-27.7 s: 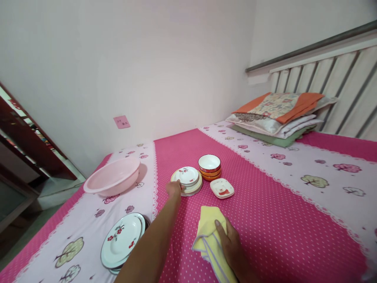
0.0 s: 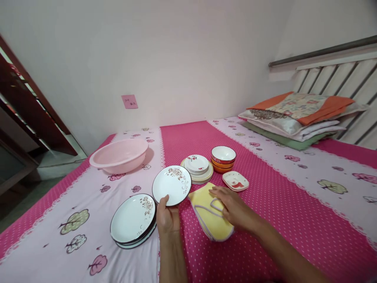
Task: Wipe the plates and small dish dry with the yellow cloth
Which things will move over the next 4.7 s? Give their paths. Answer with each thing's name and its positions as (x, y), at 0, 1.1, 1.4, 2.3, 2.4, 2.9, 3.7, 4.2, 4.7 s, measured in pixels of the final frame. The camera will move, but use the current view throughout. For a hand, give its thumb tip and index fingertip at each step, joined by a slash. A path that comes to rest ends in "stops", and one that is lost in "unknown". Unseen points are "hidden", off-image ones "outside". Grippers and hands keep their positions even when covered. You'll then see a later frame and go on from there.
yellow cloth: (211, 211) (213, 210) (217, 213) (249, 214) (249, 212) (248, 213) (236, 227) (231, 231) (225, 232)
dark-rimmed white plate with brown floral pattern: (171, 186) (172, 186) (172, 185) (174, 187) (173, 186) (173, 187) (160, 188) (164, 188) (165, 187)
left hand: (170, 193)/(165, 184) (170, 194)/(165, 185) (170, 195)/(165, 186) (171, 195)/(166, 186) (171, 195)/(166, 186) (171, 194)/(166, 185) (160, 196)/(154, 187) (163, 195)/(158, 185) (163, 195)/(158, 186)
right hand: (222, 208)/(208, 195) (230, 232)/(225, 230) (240, 203)/(239, 200) (231, 240)/(229, 241) (234, 221)/(234, 226) (226, 241)/(216, 232) (209, 267)/(196, 253) (194, 221)/(187, 208) (236, 206)/(235, 196)

